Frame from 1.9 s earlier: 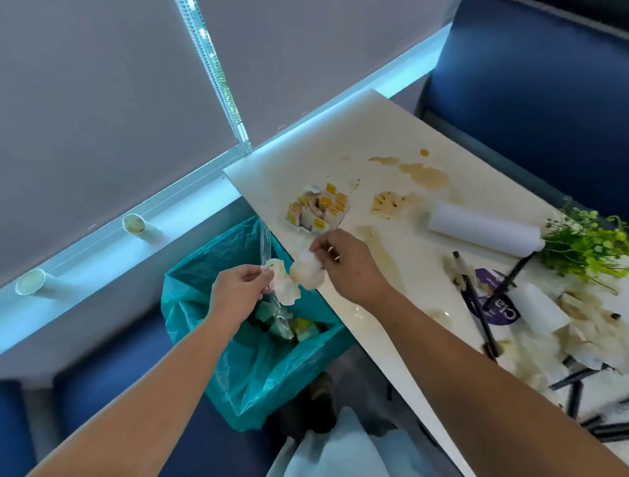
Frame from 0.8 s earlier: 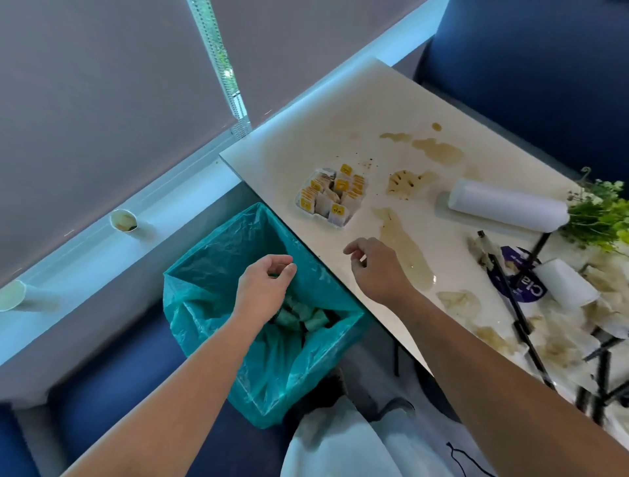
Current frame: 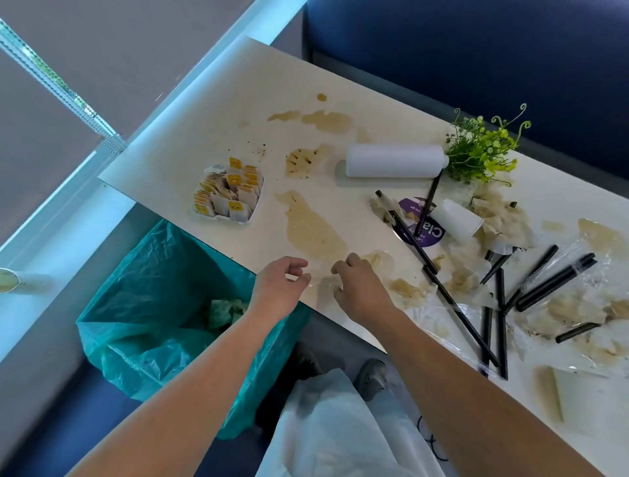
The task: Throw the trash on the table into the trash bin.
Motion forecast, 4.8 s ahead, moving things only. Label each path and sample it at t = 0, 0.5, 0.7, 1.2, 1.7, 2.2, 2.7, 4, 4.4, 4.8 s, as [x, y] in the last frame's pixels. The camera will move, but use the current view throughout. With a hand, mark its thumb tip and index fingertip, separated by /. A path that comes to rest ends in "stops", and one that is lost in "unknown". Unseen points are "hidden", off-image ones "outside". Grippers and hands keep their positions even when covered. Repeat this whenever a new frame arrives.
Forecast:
clear plastic straw wrapper: hidden hidden hidden [338, 245] [381, 218] [398, 209] [398, 210] [394, 214] [358, 217] [285, 259]
small white paper cup: [457, 219] [457, 219] [457, 219] [457, 219] [457, 219] hidden hidden [425, 190] [400, 190] [323, 223]
left hand: [308, 271]/[307, 261] [310, 274]/[311, 264] [312, 271]/[311, 261] [320, 215]/[308, 215] [379, 176]/[381, 180] [406, 177]/[407, 186] [408, 181]/[411, 189] [400, 189]/[397, 191] [356, 200]/[345, 192] [279, 230]/[263, 224]
right hand: [338, 284]/[335, 269] [351, 289]/[341, 273] [353, 287]/[344, 277] [343, 224]/[343, 225] [384, 192]/[383, 200] [464, 214]/[463, 197] [453, 230]/[461, 201] [414, 195]/[437, 173] [392, 205]/[415, 170] [321, 236]/[334, 209]

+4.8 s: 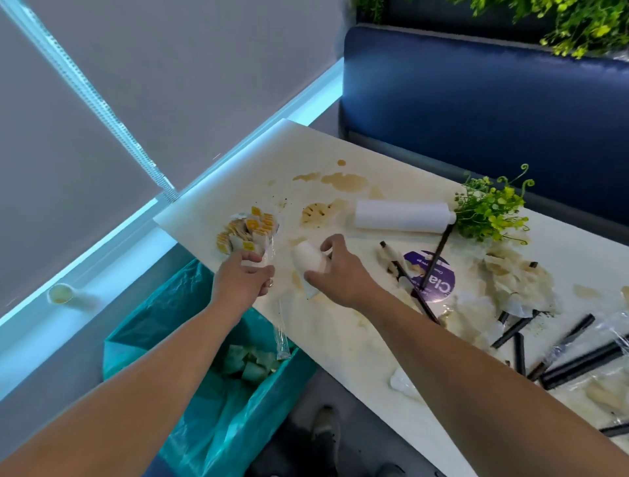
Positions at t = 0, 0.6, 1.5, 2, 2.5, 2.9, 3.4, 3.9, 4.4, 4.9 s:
clear plastic straw wrapper: [275, 295] [187, 342] hidden hidden hidden hidden hidden hidden hidden hidden
small white paper cup: [311, 262] [229, 322] hidden hidden hidden hidden hidden hidden hidden hidden
black straw with tissue scrap: [410, 284] [410, 284] [410, 284] [410, 284] [410, 284] [413, 288] [405, 283] [380, 261] [382, 254] [320, 264]
black straw: [436, 256] [436, 256] [436, 256] [436, 256] [436, 256] [435, 253] [437, 260] [450, 280] [461, 279] [379, 264]
left hand: [272, 267]/[259, 260] [189, 314]/[186, 312] [210, 293]/[207, 287] [310, 262]/[308, 252] [373, 261]/[385, 250] [384, 255]/[408, 252] [382, 251]/[391, 256] [356, 240]/[363, 244] [353, 273]/[349, 264] [316, 293]/[307, 285]
right hand: [307, 274]/[323, 250] [225, 326]/[237, 300] [259, 293]/[253, 287] [369, 260]/[369, 249] [429, 270]/[424, 255] [431, 265]/[428, 261] [433, 272]/[444, 261] [437, 278]/[442, 278] [457, 284]/[455, 283] [382, 275]/[390, 270]

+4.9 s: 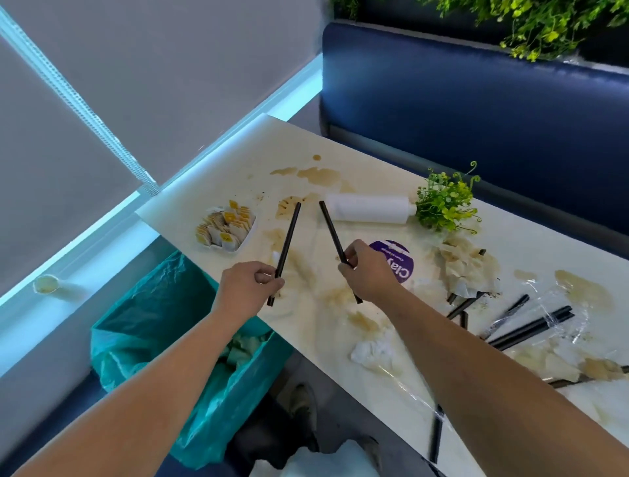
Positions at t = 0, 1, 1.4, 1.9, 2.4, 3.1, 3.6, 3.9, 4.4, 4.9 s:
black straw with tissue scrap: [285, 253] [153, 319] hidden hidden hidden hidden hidden hidden hidden hidden
black straw: [340, 252] [212, 312] hidden hidden hidden hidden hidden hidden hidden hidden
tea-soaked crumpled tissue: [339, 297] [339, 297] [339, 297] [339, 297] [339, 297] [351, 295] [367, 270] [380, 269] [404, 281] [409, 279]
black straw with stuck tissue: [464, 306] [464, 306] [464, 306] [464, 306] [464, 306] [464, 306] [464, 306] [464, 306] [452, 310] [469, 302]
left hand: [282, 279]/[274, 271] [154, 338]/[153, 339] [156, 312]/[150, 312] [242, 271]/[238, 267] [327, 294]/[327, 281] [331, 291]/[335, 292] [364, 275]/[366, 278] [380, 277]/[376, 276] [402, 284]/[397, 284] [407, 285]/[402, 285]
right hand: [341, 262]/[348, 257] [200, 315]/[197, 305] [198, 289]/[199, 281] [290, 257]/[289, 246] [370, 289]/[360, 265] [370, 292]/[364, 286] [372, 281]/[376, 278] [410, 289]/[397, 276] [469, 319]/[458, 301] [463, 304]/[466, 303]

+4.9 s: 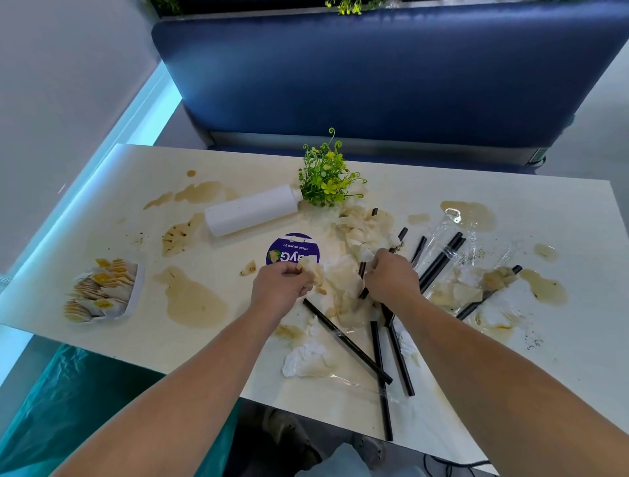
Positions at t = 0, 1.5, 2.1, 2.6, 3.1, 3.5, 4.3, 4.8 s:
tea-soaked crumpled tissue: [312, 269] [128, 341] [48, 416] [70, 442] hidden hidden hidden hidden
black straw with stuck tissue: [383, 263] [168, 300] [113, 381] [113, 420] hidden hidden hidden hidden
left hand: [311, 276]/[307, 278] [129, 338]/[128, 343] [46, 423]/[42, 424] [44, 439]/[46, 436] [58, 384]/[62, 383] [143, 330]/[143, 330] [303, 359]/[289, 325] [300, 354]/[294, 331]
right hand: [374, 271]/[377, 267] [171, 310]/[160, 302] [99, 389]/[96, 383] [80, 407]/[77, 386] [102, 347]/[99, 345] [178, 298]/[171, 294] [345, 335]/[349, 323] [359, 347]/[358, 334]

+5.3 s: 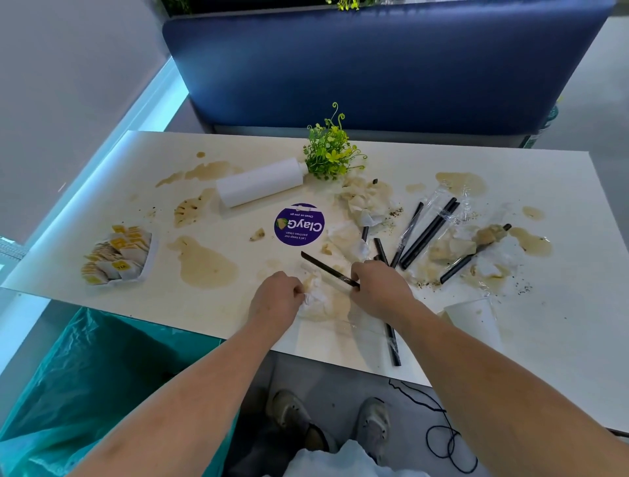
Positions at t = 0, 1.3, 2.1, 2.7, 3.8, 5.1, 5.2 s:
crumpled white tissue: [314, 294] [310, 240] [271, 237] hidden [84, 380] hidden hidden
black straw: [349, 281] [345, 243] [284, 227] [176, 280] [122, 380] hidden hidden
left hand: [300, 291]/[300, 293] [298, 246]/[296, 240] [280, 219]/[267, 221] [162, 270]/[153, 274] [86, 378]/[80, 384] [188, 212]/[182, 205] [215, 208]/[208, 200]
right hand: [359, 285]/[357, 281] [354, 246]/[351, 244] [287, 236]/[287, 234] [156, 259]/[160, 260] [91, 364]/[92, 364] [255, 179]/[259, 175] [285, 177]/[288, 170]

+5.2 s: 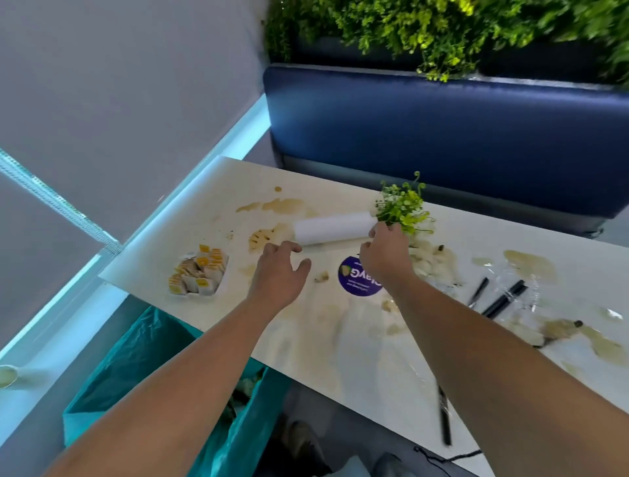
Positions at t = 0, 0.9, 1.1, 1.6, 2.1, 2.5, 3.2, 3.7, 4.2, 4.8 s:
clear plastic straw wrapper: [478, 305] [478, 305] [478, 305] [489, 290] [484, 263] [443, 246] [401, 261] [405, 260] [407, 252] [402, 247]
large stained napkin: [434, 263] [434, 263] [434, 263] [434, 263] [434, 263] [434, 263] [428, 263] [434, 255] [452, 249] [460, 248]
left hand: [307, 258]/[299, 248] [436, 290]/[432, 279] [435, 292]/[433, 286] [432, 283]/[428, 273] [455, 264]/[455, 273] [459, 249]/[455, 257] [410, 260]/[407, 263] [414, 262]/[413, 263] [418, 256]/[416, 258] [414, 253]/[412, 254]
right hand: [370, 241]/[373, 233] [519, 316]/[505, 294] [497, 300]/[503, 312] [487, 304]/[500, 309] [490, 274]/[486, 282] [451, 264]/[450, 273] [447, 269]/[446, 262] [456, 249]/[452, 249] [477, 233]/[474, 235] [476, 227]/[472, 222]

